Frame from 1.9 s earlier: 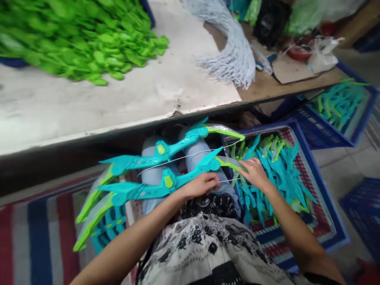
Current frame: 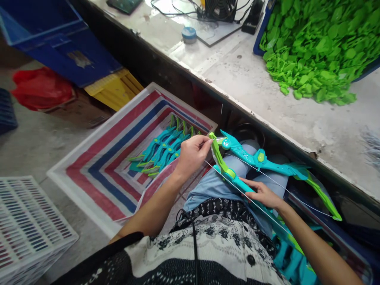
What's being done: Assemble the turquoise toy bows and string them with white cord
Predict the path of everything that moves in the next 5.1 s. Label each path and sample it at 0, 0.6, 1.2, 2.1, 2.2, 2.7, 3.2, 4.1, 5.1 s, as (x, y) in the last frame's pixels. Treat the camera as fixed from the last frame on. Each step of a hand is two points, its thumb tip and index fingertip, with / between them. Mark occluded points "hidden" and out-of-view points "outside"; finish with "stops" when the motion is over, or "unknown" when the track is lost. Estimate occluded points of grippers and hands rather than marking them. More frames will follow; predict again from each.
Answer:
turquoise toy bow with green tips: (251, 192) (249, 197) (246, 213) (197, 159) (197, 159) (216, 184) (237, 211) (240, 206) (259, 198)
turquoise toy bow with green tips: (261, 158) (261, 158) (261, 158) (261, 158) (261, 158) (261, 158) (261, 158) (261, 158) (265, 166)
white cord: (249, 199) (250, 207) (235, 213) (230, 204) (236, 208) (245, 214) (232, 209) (214, 206) (233, 215)
white cord: (288, 191) (288, 191) (288, 191) (288, 191) (288, 191) (288, 191) (288, 191) (288, 191) (294, 211)
left hand: (210, 141)/(212, 145) (213, 145)/(208, 133) (200, 151)/(200, 145) (195, 140)/(194, 141) (194, 140)/(193, 142) (199, 139)/(195, 143) (200, 153)/(199, 153) (186, 177)/(187, 177) (236, 155)/(234, 157)
right hand: (244, 194)/(235, 180) (241, 196)/(233, 181) (201, 148)/(201, 149) (200, 150)/(199, 153) (201, 143)/(201, 146) (201, 143)/(193, 138) (199, 151)/(199, 156) (212, 165)/(211, 164) (251, 169)/(259, 156)

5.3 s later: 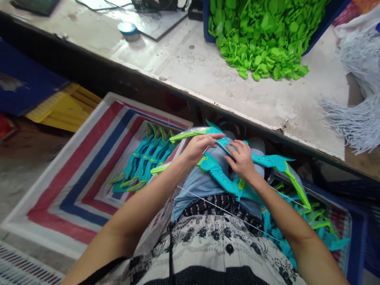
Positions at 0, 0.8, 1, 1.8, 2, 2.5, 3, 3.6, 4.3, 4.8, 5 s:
turquoise toy bow with green tips: (239, 152) (239, 157) (241, 160) (241, 164) (240, 164) (233, 166) (230, 166) (229, 163) (235, 165) (240, 166) (242, 167)
white cord: (274, 190) (220, 175) (214, 177) (216, 171) (220, 172) (210, 173) (200, 158) (156, 128) (173, 143) (182, 151) (184, 153)
left hand: (216, 140)/(214, 146) (184, 143)/(183, 146) (171, 135)/(172, 137) (180, 121)/(180, 124) (186, 122)/(176, 118) (181, 128)/(179, 128) (180, 129)/(184, 131) (159, 122)/(161, 125) (167, 127)/(167, 131) (177, 135)/(177, 138) (178, 141)/(181, 140)
right hand: (224, 156)/(224, 148) (212, 140)/(206, 128) (217, 145)/(209, 132) (216, 148)/(207, 136) (214, 150)/(207, 137) (172, 121)/(173, 125) (200, 71)/(201, 80) (168, 125)/(168, 128) (170, 130)/(165, 130) (179, 133)/(178, 138) (179, 138)/(178, 142)

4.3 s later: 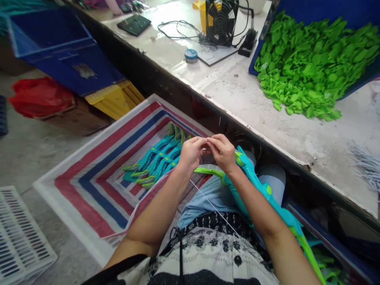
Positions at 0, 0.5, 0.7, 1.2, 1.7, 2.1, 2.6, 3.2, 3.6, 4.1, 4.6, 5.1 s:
turquoise toy bow with green tips: (240, 203) (240, 203) (240, 203) (240, 203) (240, 203) (240, 203) (266, 215) (250, 202) (247, 194) (254, 213) (265, 204) (265, 204)
turquoise toy bow with green tips: (267, 192) (267, 193) (267, 193) (269, 196) (271, 197) (264, 193) (271, 186) (253, 185) (252, 183) (251, 187) (252, 183) (265, 176)
white cord: (223, 217) (223, 217) (223, 217) (223, 217) (223, 217) (223, 217) (223, 217) (223, 217) (263, 176) (252, 178) stops
white cord: (210, 154) (213, 163) (213, 164) (212, 168) (222, 182) (245, 205) (245, 205) (255, 157) (262, 167) (254, 149) stops
left hand: (209, 140)/(206, 143) (212, 147)/(209, 149) (210, 152)/(211, 152) (209, 156)/(213, 155) (212, 157)/(213, 157) (179, 184)/(180, 185) (248, 196)/(250, 197) (232, 186)/(243, 176) (236, 180)/(249, 173) (231, 206)/(246, 195) (245, 188)/(247, 171) (264, 174)/(259, 168)
right hand: (209, 142)/(204, 141) (213, 145)/(211, 149) (212, 150)/(209, 153) (211, 156)/(209, 158) (212, 154)/(211, 157) (258, 186)/(263, 175) (267, 187)/(261, 175) (271, 164)/(267, 163) (288, 190)/(282, 186) (297, 190)/(292, 187) (305, 111)/(307, 109) (305, 152)/(303, 143)

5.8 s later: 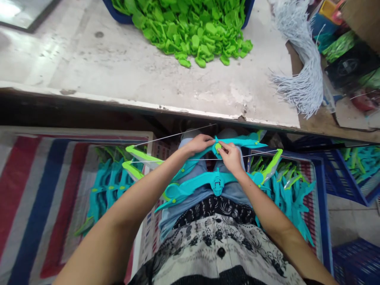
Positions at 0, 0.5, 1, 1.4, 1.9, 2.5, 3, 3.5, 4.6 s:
turquoise toy bow with green tips: (217, 181) (217, 181) (217, 181) (217, 181) (217, 181) (217, 181) (218, 184) (220, 190) (218, 190)
small green plastic cap: hidden hidden hidden hidden hidden hidden (235, 131) (222, 191) (220, 188)
left hand: (217, 141)/(216, 145) (220, 146)/(211, 147) (223, 145)/(212, 147) (224, 147)/(214, 147) (221, 148)/(214, 148) (216, 143)/(212, 139) (213, 176)/(214, 169) (218, 179)/(220, 176) (218, 183)/(221, 183)
right hand: (219, 148)/(217, 141) (217, 152)/(221, 139) (217, 151)/(219, 140) (217, 152)/(218, 140) (215, 153)/(217, 139) (223, 65)/(224, 64) (236, 125)/(232, 126) (223, 192)/(217, 190) (219, 189)/(217, 177)

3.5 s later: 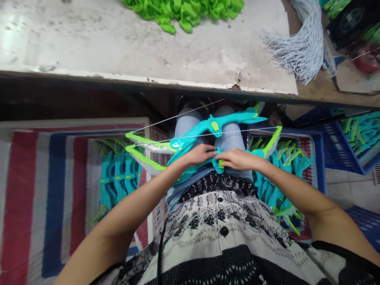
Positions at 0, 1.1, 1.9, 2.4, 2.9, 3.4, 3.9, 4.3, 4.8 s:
small green plastic cap: (221, 164) (219, 163) (218, 164) (219, 165) (220, 164) (220, 164) (220, 168) (220, 165) (213, 158)
left hand: (216, 153)/(219, 153) (217, 157)/(220, 158) (219, 159)/(216, 162) (223, 161)/(217, 163) (223, 160)/(219, 160) (223, 158)/(215, 162) (223, 165)/(215, 163) (222, 163)/(217, 161) (200, 158)/(207, 143)
right hand: (222, 165)/(216, 164) (219, 163)/(216, 153) (218, 166)/(217, 164) (219, 167)/(222, 155) (215, 167)/(222, 162) (216, 166)/(221, 165) (218, 169)/(224, 168) (216, 166)/(221, 170) (228, 173)/(225, 171)

